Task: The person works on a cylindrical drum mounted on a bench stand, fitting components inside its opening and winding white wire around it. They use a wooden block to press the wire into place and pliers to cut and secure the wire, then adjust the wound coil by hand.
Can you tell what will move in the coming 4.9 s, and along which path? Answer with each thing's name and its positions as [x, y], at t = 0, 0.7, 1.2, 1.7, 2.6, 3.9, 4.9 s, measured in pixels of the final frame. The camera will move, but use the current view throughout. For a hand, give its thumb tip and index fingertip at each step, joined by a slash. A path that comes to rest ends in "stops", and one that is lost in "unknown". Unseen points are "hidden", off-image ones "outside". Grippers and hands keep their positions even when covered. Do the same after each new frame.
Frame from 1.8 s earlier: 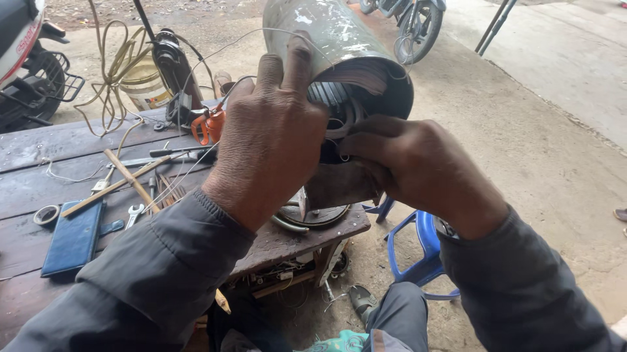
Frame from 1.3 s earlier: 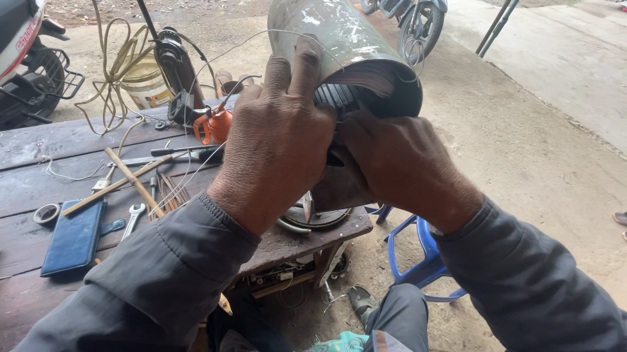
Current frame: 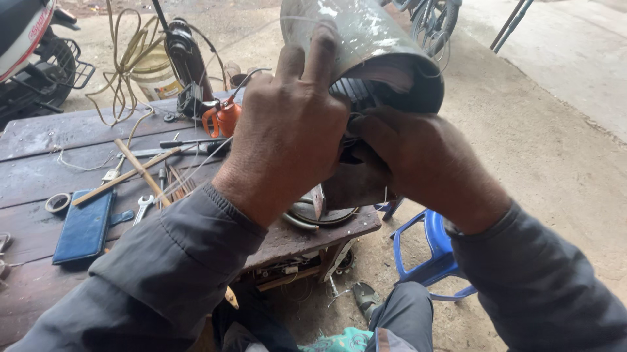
left hand: [328, 118]/[324, 106] [326, 125]/[325, 100] [331, 106]/[322, 105] [328, 140]/[327, 108] [334, 133]/[326, 116] [328, 113]/[326, 106] [329, 106]/[324, 95]
right hand: [354, 155]/[353, 130] [356, 155]/[356, 138] [345, 144]/[355, 136] [355, 146]/[361, 125] [368, 151]/[366, 143] [360, 142]/[367, 136] [357, 134]/[360, 126]

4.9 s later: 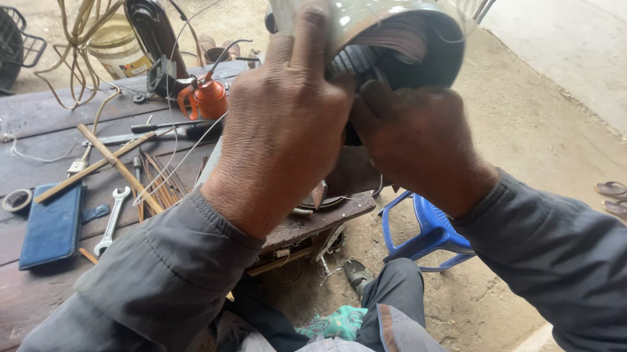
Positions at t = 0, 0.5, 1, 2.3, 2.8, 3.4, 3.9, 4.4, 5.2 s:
grey-green metal drum: [367, 29] [370, 27] [368, 38] [368, 14] [373, 21] stops
pale wound wire coil: [362, 110] [362, 110] [344, 108] [341, 109] [366, 107] stops
left hand: [332, 90]/[327, 78] [340, 102]/[335, 84] [319, 115]/[325, 89] [326, 115]/[314, 89] [239, 179]/[222, 174] [189, 197]/[172, 181] [182, 193]/[162, 192] [179, 186]/[175, 193] [165, 156]/[144, 165]
right hand: [361, 121]/[364, 111] [364, 169]/[380, 103] [356, 148]/[355, 111] [353, 130]/[352, 111] [398, 185]/[419, 158] [393, 241]/[394, 232] [386, 258]/[386, 249] [367, 263]/[365, 253] [334, 314]/[321, 286]

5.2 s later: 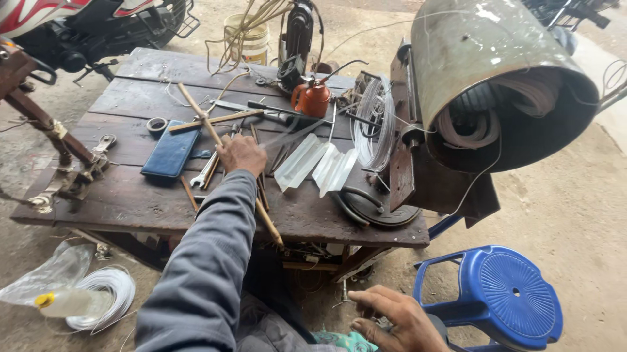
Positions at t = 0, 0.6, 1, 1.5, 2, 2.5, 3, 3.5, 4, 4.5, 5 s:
grey-green metal drum: [500, 78] [500, 78] [500, 78] [500, 78] [500, 78] [500, 78] [497, 77] [496, 74] [491, 85] [496, 104] [499, 88]
thin brown wedge stick: hidden hidden [337, 230] [429, 241] [504, 147] [500, 135] hidden hidden hidden hidden hidden
left hand: [268, 135]/[249, 136] [271, 123]/[263, 123] [328, 239]/[326, 233] [411, 243]/[414, 224] [446, 223]/[445, 195] [446, 223]/[435, 206] [448, 157]/[409, 80] [457, 155]/[435, 74] [462, 161]/[437, 83] [461, 155]/[443, 85] [250, 165]/[247, 160]
right hand: [355, 325]/[350, 296] [377, 315]/[372, 291] [391, 263]/[409, 218] [456, 261]/[463, 255] [521, 183]/[511, 177] [519, 176]/[506, 164] [519, 169]/[516, 164] [518, 135]/[509, 130] [540, 134]/[524, 125] [522, 130]/[526, 122] [527, 259]/[532, 254]

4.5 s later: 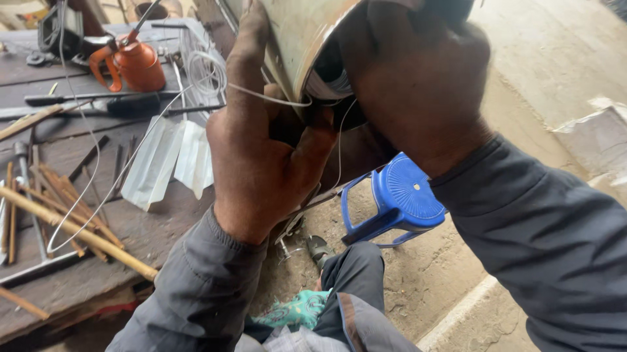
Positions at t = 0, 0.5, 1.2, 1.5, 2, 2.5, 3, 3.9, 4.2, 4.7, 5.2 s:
grey-green metal drum: [338, 24] outside outside outside outside outside outside outside outside outside outside
thin brown wedge stick: [89, 157] [89, 157] [88, 130] [67, 139] [161, 194] [268, 257] [392, 96] [361, 63] [351, 64] hidden hidden
left hand: [320, 110]/[253, 13] [58, 201]/[54, 194] [90, 133]/[87, 124] [72, 137]/[67, 127] [30, 168]/[61, 174] [243, 262]/[253, 255] [201, 129]/[162, 78] [281, 49]/outside [279, 47]/outside [293, 93]/outside [332, 49]/outside
right hand: [377, 52]/[379, 40] [417, 181]/[421, 174] [396, 236]/[400, 228] [303, 253]/[304, 236] [261, 278]/[256, 255] [303, 275]/[293, 253] [421, 122]/[430, 116] [373, 84]/[376, 80] [368, 85]/[372, 80] [328, 83]/[333, 76] [320, 50]/[313, 32]

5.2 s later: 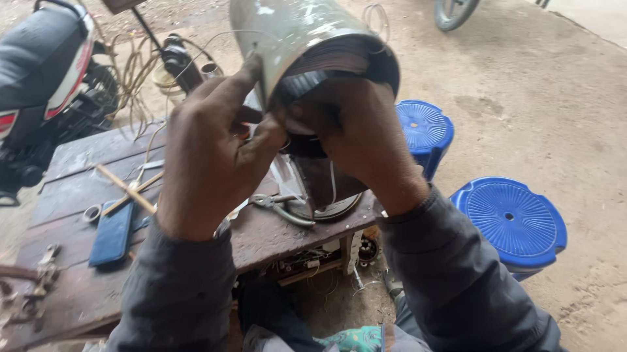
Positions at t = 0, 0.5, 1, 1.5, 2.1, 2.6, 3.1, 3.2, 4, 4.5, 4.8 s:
grey-green metal drum: [315, 54] [320, 53] [315, 55] [305, 66] [304, 62] stops
pale wound wire coil: [300, 127] [300, 127] [300, 127] [300, 127] [300, 127] [305, 133] [317, 126] [320, 125] [310, 129] stops
left hand: [288, 109]/[254, 48] [275, 118]/[258, 61] [286, 105]/[258, 64] [247, 114]/[240, 80] [265, 166]/[251, 117] [274, 146]/[275, 146] [288, 129]/[297, 98] [285, 132]/[292, 102] [288, 140]/[297, 123] [292, 163]/[294, 157] [292, 151]/[292, 144]
right hand: [298, 107]/[293, 97] [288, 105]/[301, 110] [294, 108]/[294, 102] [305, 255]/[321, 239] [346, 178]/[350, 146] [323, 156]/[308, 135] [329, 132]/[318, 99] [328, 133]/[333, 100] [317, 156]/[317, 131] [325, 161]/[321, 140] [333, 158]/[324, 133]

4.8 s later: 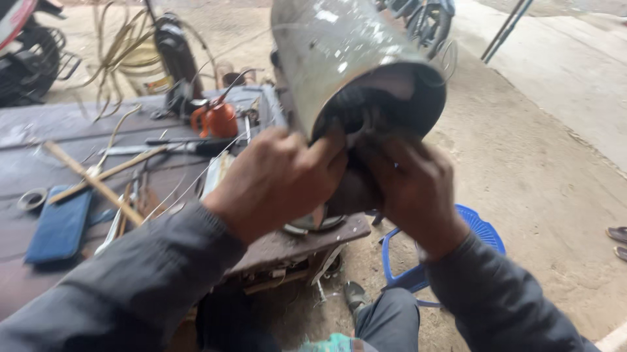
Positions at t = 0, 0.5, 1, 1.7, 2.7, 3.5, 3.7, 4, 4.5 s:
folded white plastic sheet: hidden [214, 192] [260, 265] [444, 158] hidden [385, 106] stops
folded white plastic sheet: hidden [216, 195] [216, 195] [216, 195] [216, 195] [216, 195] [216, 195] [243, 196] [347, 327]
left hand: [328, 157]/[327, 150] [208, 190]/[186, 185] [222, 285]/[226, 290] [346, 247]/[318, 174] [370, 240]/[350, 178] [299, 235]/[282, 205] [229, 218]/[205, 203] [214, 227]/[208, 222] outside/[312, 323]
right hand: [361, 170]/[360, 144] [348, 289]/[352, 284] [337, 318]/[351, 277] [486, 203]/[488, 185] [414, 150]/[396, 121] [412, 176]/[419, 158] [396, 264]/[402, 253] [357, 313]/[367, 288] outside/[331, 302]

